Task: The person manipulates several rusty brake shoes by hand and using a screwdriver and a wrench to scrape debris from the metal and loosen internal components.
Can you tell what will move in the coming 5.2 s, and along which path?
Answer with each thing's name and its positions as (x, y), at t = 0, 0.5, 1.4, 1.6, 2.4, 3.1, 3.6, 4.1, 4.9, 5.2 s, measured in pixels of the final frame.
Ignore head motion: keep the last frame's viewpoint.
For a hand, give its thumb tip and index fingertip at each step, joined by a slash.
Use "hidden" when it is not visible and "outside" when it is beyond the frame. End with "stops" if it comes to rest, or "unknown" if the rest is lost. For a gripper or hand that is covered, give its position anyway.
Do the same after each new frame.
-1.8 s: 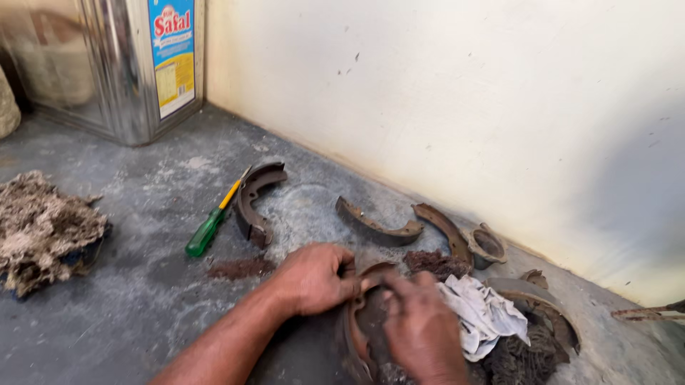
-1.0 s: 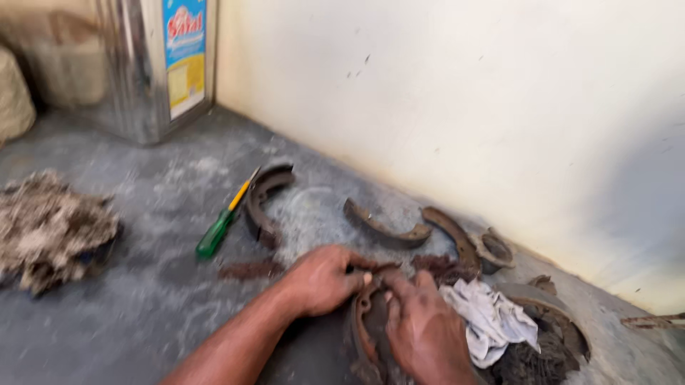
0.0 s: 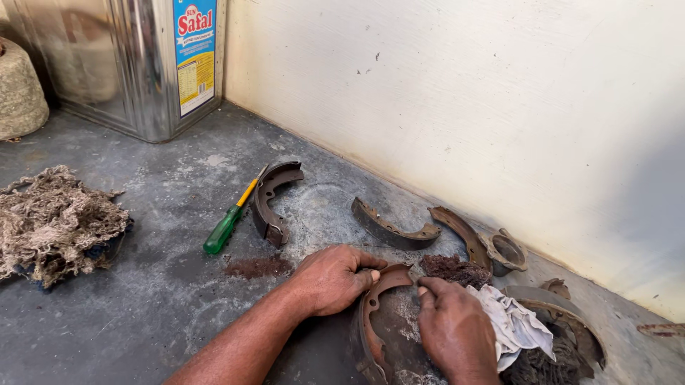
rusty curved brake shoe: (368, 305) (367, 306) (365, 304) (363, 305) (362, 302) (375, 292) (382, 277) (374, 275) stops
small flat metal wrench: (422, 290) hidden hidden (390, 289) (386, 294) (397, 288) (402, 274) (386, 281) (387, 289) (388, 288)
left hand: (375, 277)/(381, 265) (374, 278)/(381, 264) (370, 273)/(379, 262) (371, 273)/(379, 260) (370, 272)/(375, 258) (387, 265)/(371, 244) (390, 367)/(368, 241) (375, 354)/(363, 238) (375, 351)/(373, 247) (376, 348)/(374, 248)
right hand: (422, 286)/(422, 281) (419, 303)/(416, 301) (383, 309)/(387, 293) (394, 303)/(397, 293) (387, 303)/(390, 279) (393, 294)/(401, 280) (399, 279)/(405, 263) (388, 288)/(393, 267) (388, 303)/(388, 293) (394, 305)/(389, 293)

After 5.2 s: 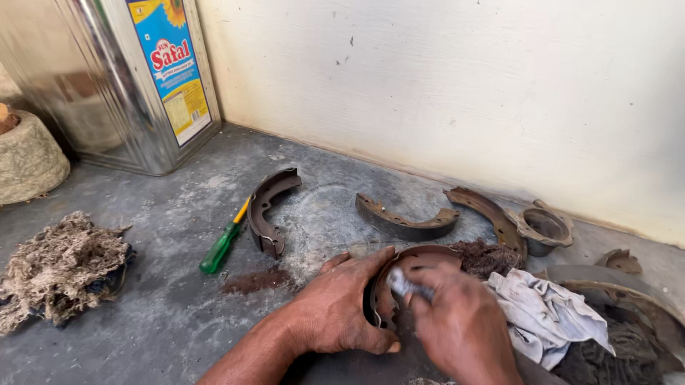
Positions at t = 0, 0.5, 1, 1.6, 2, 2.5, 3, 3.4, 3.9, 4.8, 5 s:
rusty curved brake shoe: (389, 269) (386, 267) (388, 271) (391, 273) (389, 273) (393, 270) (389, 273) (390, 273) (391, 272) (409, 285) (408, 284)
small flat metal wrench: (410, 286) (407, 286) (397, 303) (402, 305) (407, 299) (412, 298) (410, 280) (417, 275) (413, 299) (484, 280) (478, 284)
left hand: (390, 354)/(385, 245) (387, 348)/(385, 245) (381, 354)/(383, 247) (387, 353)/(386, 247) (386, 348)/(393, 250) (389, 350)/(389, 247) (386, 354)/(387, 250) (385, 351)/(388, 250) (383, 352)/(390, 251) (412, 317)/(383, 283) (404, 306)/(396, 258)
right hand: (418, 304)/(414, 292) (410, 300)/(410, 280) (397, 310)/(392, 288) (406, 318)/(400, 296) (410, 312)/(415, 290) (405, 305)/(412, 285) (407, 292)/(407, 270) (416, 285)/(421, 268) (417, 314)/(415, 286) (479, 295)/(494, 268) (474, 299)/(484, 278)

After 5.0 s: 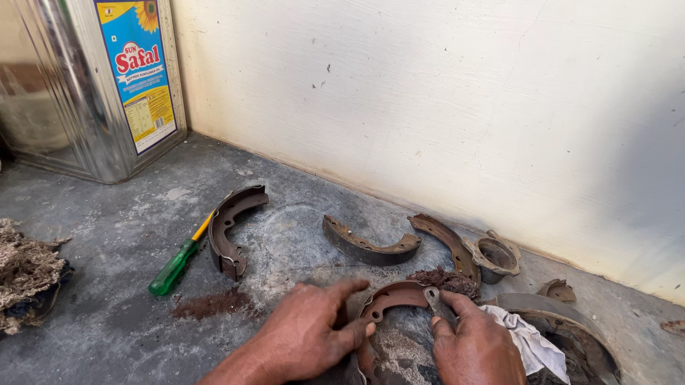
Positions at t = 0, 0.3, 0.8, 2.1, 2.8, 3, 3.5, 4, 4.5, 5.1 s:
rusty curved brake shoe: (375, 307) (374, 310) (372, 311) (339, 289) (340, 298) (337, 300) (338, 305) (337, 303) (334, 306) (337, 299)
small flat metal wrench: (440, 307) (401, 304) (411, 306) hidden hidden hidden hidden hidden hidden hidden
dark brown stringy rag: (446, 282) (446, 282) (446, 282) (425, 284) (361, 260) (347, 262) (341, 262) (334, 282) (333, 284) (333, 304)
left hand: (370, 330)/(364, 280) (368, 327)/(370, 289) (365, 319)/(372, 286) (334, 276)/(335, 263) (334, 281)/(341, 265) stops
right hand: (436, 321)/(445, 301) (396, 318)/(401, 295) (409, 323)/(412, 303) (446, 300)/(444, 282) (377, 268)/(395, 254) (364, 276)/(368, 261) (355, 277)/(373, 261) (349, 310)/(344, 298) (344, 295)/(351, 271) (347, 300)/(350, 280)

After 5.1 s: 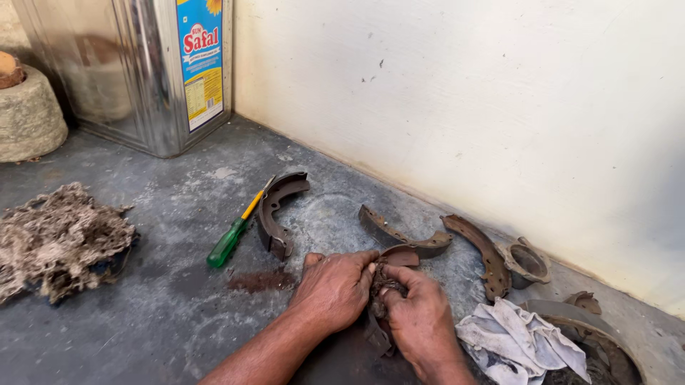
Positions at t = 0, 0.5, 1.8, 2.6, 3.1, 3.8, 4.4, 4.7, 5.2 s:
rusty curved brake shoe: (376, 287) (378, 279) (381, 270) (379, 276) (378, 282) (381, 277) (383, 273) stops
dark brown stringy rag: (387, 289) (410, 333) (459, 261) (430, 265) (388, 285) (407, 267) (448, 275) (403, 260) (411, 253)
left hand: (373, 268)/(376, 255) (373, 266)/(379, 255) (376, 265)/(375, 254) (375, 264)/(376, 266) (372, 265)/(373, 270) (375, 263)/(375, 266) (374, 270)/(376, 270) (375, 266)/(375, 266) (374, 269)/(373, 264)
right hand: (384, 288)/(386, 270) (432, 324)/(419, 329) (476, 277)/(465, 258) (444, 276)/(435, 264) (387, 283)/(386, 268) (424, 284)/(412, 266) (471, 281)/(455, 270) (418, 278)/(417, 256) (420, 284)/(406, 255)

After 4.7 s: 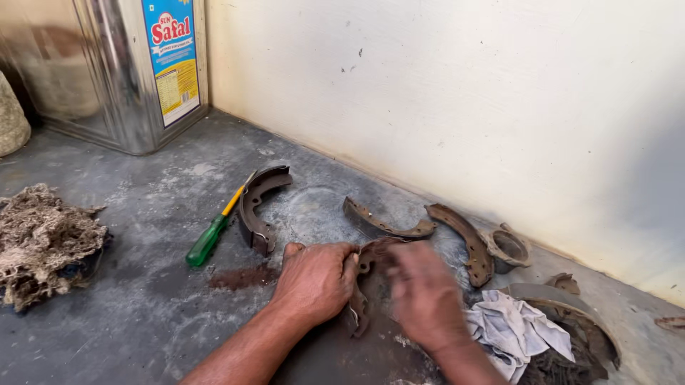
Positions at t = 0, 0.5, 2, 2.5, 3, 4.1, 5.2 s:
rusty curved brake shoe: (362, 267) (360, 264) (363, 265) (360, 275) (363, 268) (355, 300) (352, 297)
small flat metal wrench: hidden hidden hidden hidden hidden (436, 293) (419, 286)
dark brown stringy rag: (383, 252) (391, 245) (442, 281) (368, 270) (513, 280) (452, 268) (452, 268)
left hand: (354, 259)/(355, 259) (354, 262)/(353, 258) (357, 263)/(357, 260) (355, 258)/(357, 262) (356, 260)/(354, 261) (363, 279)/(355, 266) (362, 274)/(366, 264)
right hand: (399, 269)/(397, 248) (401, 276)/(386, 247) (455, 271)/(449, 258) (371, 273)/(366, 265) (538, 292)/(541, 269) (434, 305)/(444, 286) (411, 291)/(420, 274)

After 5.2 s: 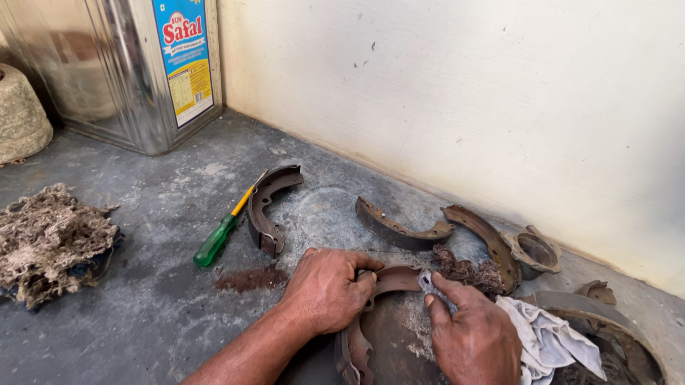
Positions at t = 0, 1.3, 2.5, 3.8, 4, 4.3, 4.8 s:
rusty curved brake shoe: (363, 302) (367, 299) (368, 299) (375, 307) stops
small flat metal wrench: (436, 292) (436, 295) (436, 289) (408, 285) (395, 292) (387, 293) (385, 296)
right hand: (427, 296)/(436, 279) (429, 296)/(439, 276) (432, 295)/(441, 284) (404, 286)/(412, 275) (391, 298)/(402, 281) (388, 300)/(393, 284) (388, 311)/(396, 289)

